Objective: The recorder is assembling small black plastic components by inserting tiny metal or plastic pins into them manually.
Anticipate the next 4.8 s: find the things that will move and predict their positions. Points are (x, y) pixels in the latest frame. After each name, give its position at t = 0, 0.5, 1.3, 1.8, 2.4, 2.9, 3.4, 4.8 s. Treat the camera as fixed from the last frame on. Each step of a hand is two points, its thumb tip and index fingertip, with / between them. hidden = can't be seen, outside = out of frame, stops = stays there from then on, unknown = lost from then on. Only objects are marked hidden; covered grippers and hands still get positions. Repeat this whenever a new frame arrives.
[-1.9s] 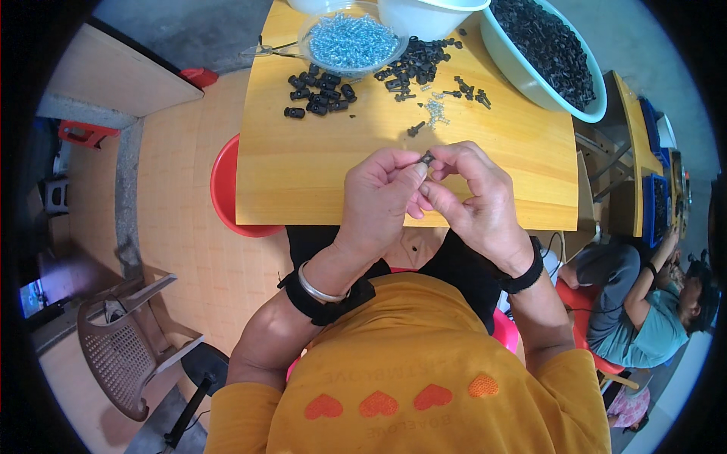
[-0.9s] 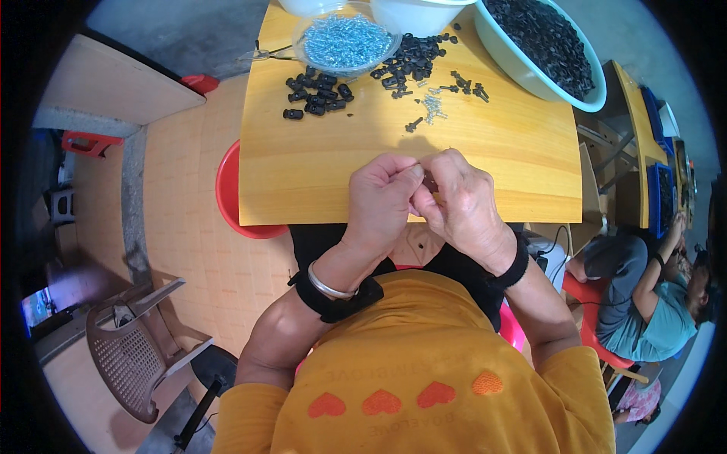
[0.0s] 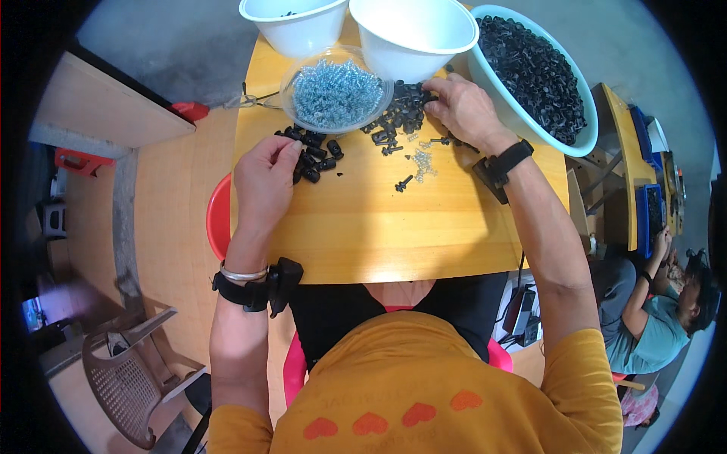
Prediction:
small black plastic cap: (431, 94) (443, 106) (427, 193) (434, 141) (429, 137) stops
black plastic cord lock housing: hidden hidden hidden hidden (401, 119) (427, 202) (418, 235) (409, 229)
left hand: (294, 145)/(294, 147) (314, 166)/(315, 163) (421, 181)/(425, 186) (373, 158)/(371, 151) (372, 160)/(371, 153) (407, 211)/(410, 195) (408, 238)/(416, 228) (403, 234)/(411, 225)
right hand: (437, 104)/(431, 92) (449, 109)/(445, 101) (436, 199)/(427, 181) (446, 137)/(441, 134) (409, 120)/(410, 116) (430, 208)/(427, 198) (435, 236)/(423, 228) (438, 217)/(438, 214)

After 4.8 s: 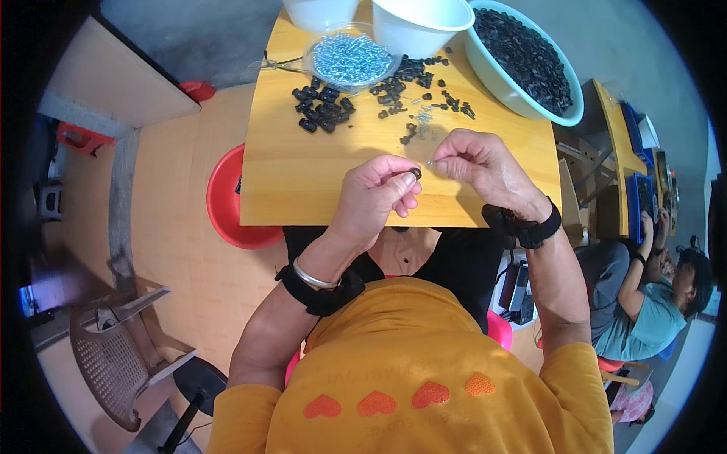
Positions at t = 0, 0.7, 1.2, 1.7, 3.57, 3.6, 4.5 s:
black plastic cord lock housing: (415, 174) (427, 190) (420, 182) (403, 166) (412, 171) (412, 172) (407, 165)
tiny metal spring: (429, 163) (430, 185) (422, 179) hidden hidden hidden hidden
left hand: (409, 177)/(417, 170) (423, 191)/(428, 188) (418, 184)/(425, 185) (400, 164)/(404, 169) (406, 176)/(410, 172) (406, 176)/(410, 173) (401, 164)/(408, 168)
right hand: (441, 162)/(441, 162) (438, 184)/(438, 187) (428, 176)/(425, 190) (432, 133)/(427, 129) (423, 158)/(418, 167) (422, 159)/(418, 168) (414, 184)/(416, 157)

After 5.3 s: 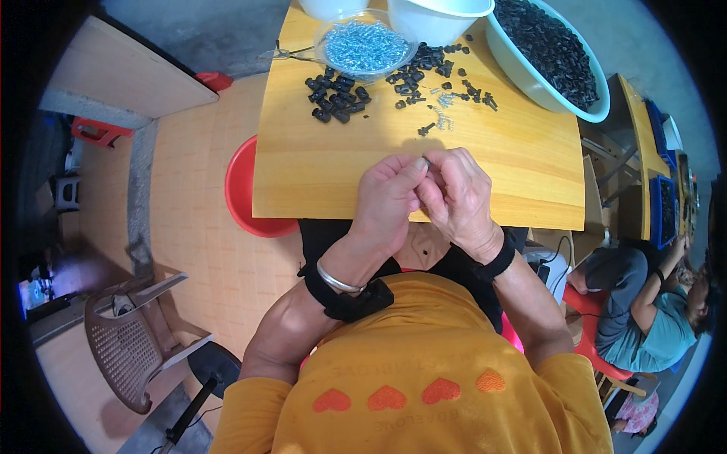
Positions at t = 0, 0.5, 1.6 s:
black plastic cord lock housing: (426, 163) (312, 109) hidden
left hand: (419, 164)/(429, 166) (312, 109)/(315, 112) (381, 128)/(381, 114)
right hand: (427, 180)/(431, 162) (477, 137)/(479, 121) (454, 89)/(457, 80)

